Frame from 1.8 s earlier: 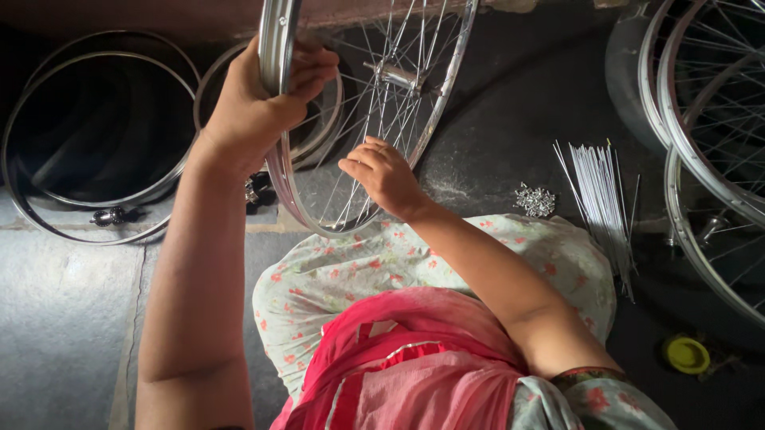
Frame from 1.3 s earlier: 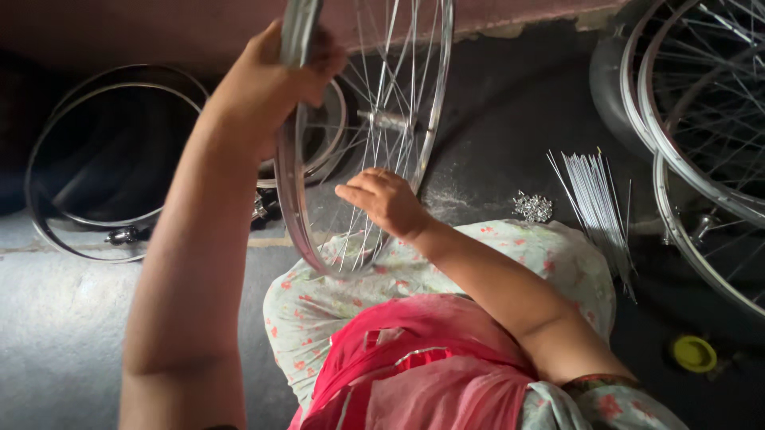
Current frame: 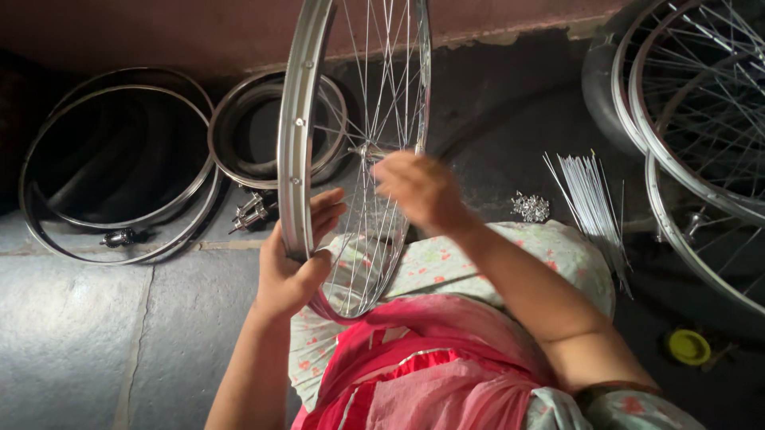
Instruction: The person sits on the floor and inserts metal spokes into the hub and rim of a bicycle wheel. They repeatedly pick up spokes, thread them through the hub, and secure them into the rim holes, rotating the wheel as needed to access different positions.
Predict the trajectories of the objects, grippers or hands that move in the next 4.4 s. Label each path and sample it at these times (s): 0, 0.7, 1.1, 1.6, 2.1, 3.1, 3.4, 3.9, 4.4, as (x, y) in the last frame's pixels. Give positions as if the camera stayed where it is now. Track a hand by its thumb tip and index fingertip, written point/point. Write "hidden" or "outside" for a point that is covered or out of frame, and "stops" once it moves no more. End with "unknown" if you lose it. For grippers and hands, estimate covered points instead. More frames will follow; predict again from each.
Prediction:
silver spoked bicycle wheel: (356, 137) (316, 127) (318, 118) (327, 128) (330, 126) (365, 133) (378, 117) (395, 95) (392, 70)
left hand: (319, 256)/(322, 197) (259, 256)/(261, 173) (253, 252)/(248, 160) (269, 257)/(265, 172) (269, 239)/(275, 153) (362, 161)/(360, 97) (389, 144)/(386, 96) (420, 111)/(417, 61) (442, 102)/(424, 52)
right hand: (388, 185)/(386, 171) (522, 209)/(528, 193) (528, 200)/(527, 194) (523, 191)/(521, 190) (498, 186)/(502, 183) (488, 209)/(487, 206) (487, 214)/(487, 212) (455, 206)/(456, 202) (402, 215)/(400, 202)

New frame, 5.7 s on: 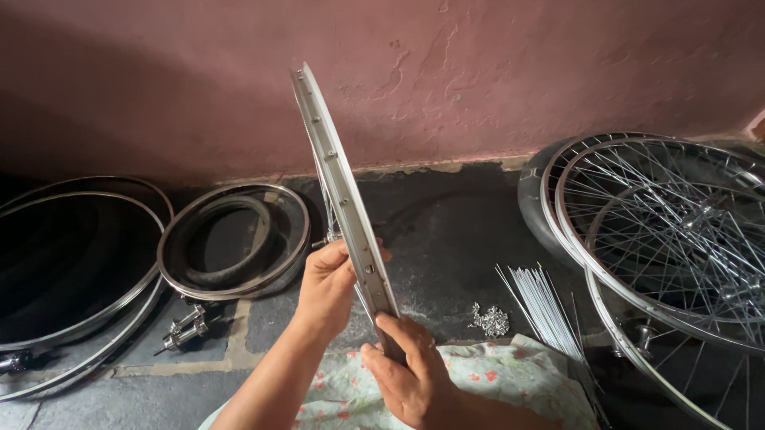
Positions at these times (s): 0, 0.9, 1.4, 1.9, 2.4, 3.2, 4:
silver spoked bicycle wheel: (348, 215) (356, 225) (347, 230) (364, 255) (329, 261) (340, 269) (329, 270)
left hand: (365, 255)/(377, 247) (352, 274)/(375, 277) (372, 274)/(377, 284) (395, 338)/(409, 344) (387, 325)/(395, 320) (404, 316)/(409, 308) (400, 314)/(406, 309)
right hand: (372, 362)/(366, 349) (363, 378)/(358, 370) (376, 387)/(370, 380) outside (398, 429)/(396, 425) (421, 335)/(424, 331) (402, 344)/(400, 333)

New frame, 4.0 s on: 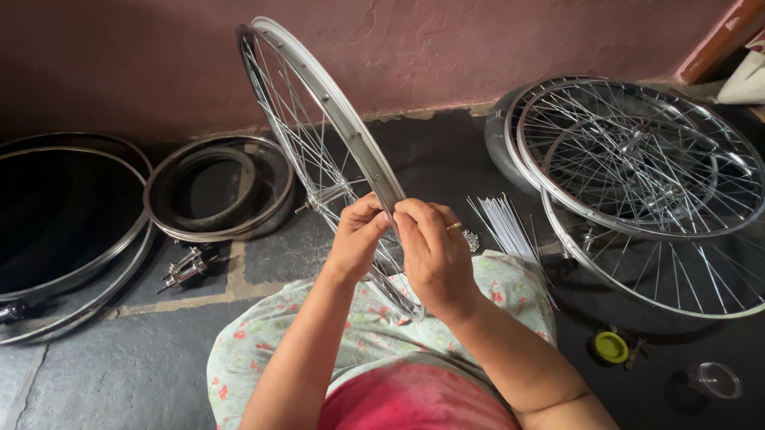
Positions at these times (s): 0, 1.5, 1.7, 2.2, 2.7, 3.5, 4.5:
silver spoked bicycle wheel: (331, 173) (336, 172) (335, 171) (334, 173) (333, 173) (335, 169) (293, 167)
left hand: (390, 215)/(395, 212) (388, 218)/(394, 208) (388, 214)/(397, 209) (384, 214)/(396, 213) (384, 219)/(393, 211) (392, 236)/(391, 204) (239, 276)/(245, 213)
right hand: (398, 220)/(397, 207) (401, 234)/(396, 216) (408, 234)/(398, 216) (410, 229)/(397, 216) (409, 232)/(402, 213) (412, 230)/(411, 223) (459, 230)/(458, 231)

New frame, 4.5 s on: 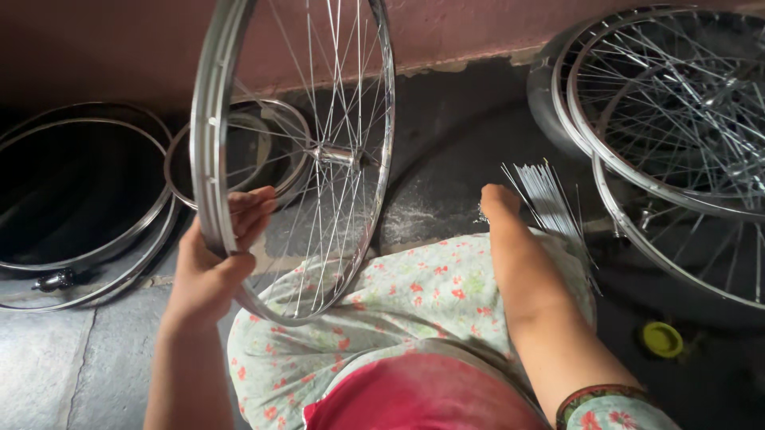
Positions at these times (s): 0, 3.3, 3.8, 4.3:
right hand: (491, 199)/(490, 199) (476, 205)/(473, 206) stops

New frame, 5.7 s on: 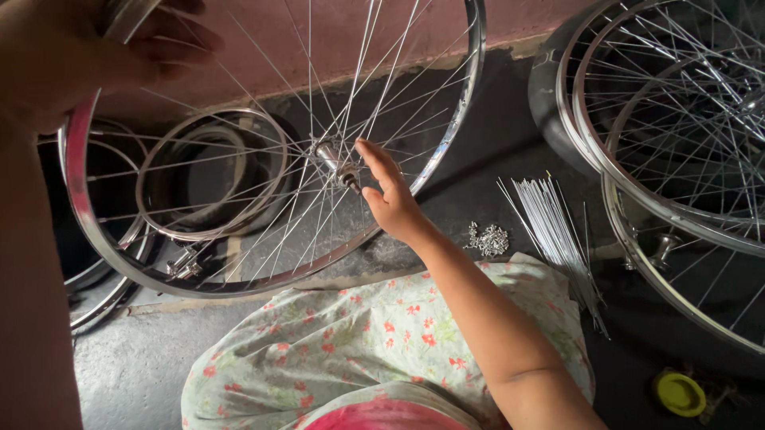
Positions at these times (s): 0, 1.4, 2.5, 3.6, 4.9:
left hand: (168, 74)/(192, 7) (163, 72)/(188, 27) (168, 66)/(188, 29) (183, 62)/(186, 39) (231, 46)/(214, 38)
right hand: (369, 189)/(360, 145) (381, 184)/(371, 144) (384, 187)/(383, 169) (382, 191)/(379, 167) (347, 257)/(344, 251)

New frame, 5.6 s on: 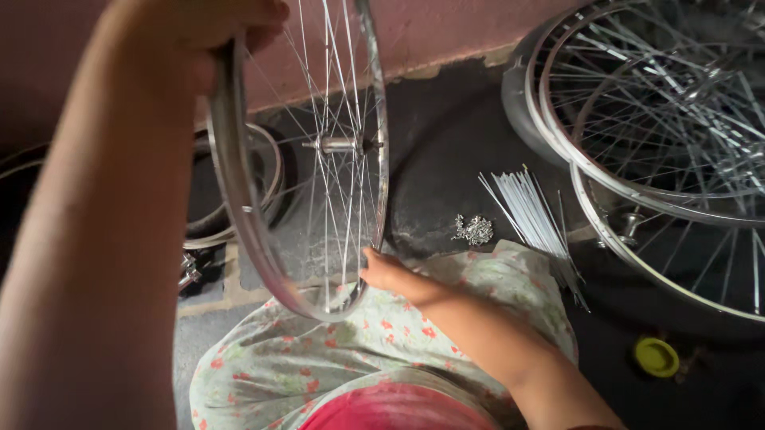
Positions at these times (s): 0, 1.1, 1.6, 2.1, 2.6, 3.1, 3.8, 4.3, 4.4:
silver spoked bicycle wheel: (301, 125) (301, 127) (664, 116) (741, 140) (701, 134) (687, 138) (704, 135) (725, 130) (725, 133)
left hand: (266, 19)/(248, 30) (165, 151)/(161, 138) (476, 122)/(466, 95) (545, 144)/(549, 141) (385, 257)/(393, 246) (268, 270)/(263, 251) (282, 270)/(283, 256) stops
right hand: (362, 273)/(364, 252) (462, 200)/(483, 175) outside outside outside outside (588, 227)/(584, 202) (658, 253)/(644, 230) (654, 257)/(639, 233)

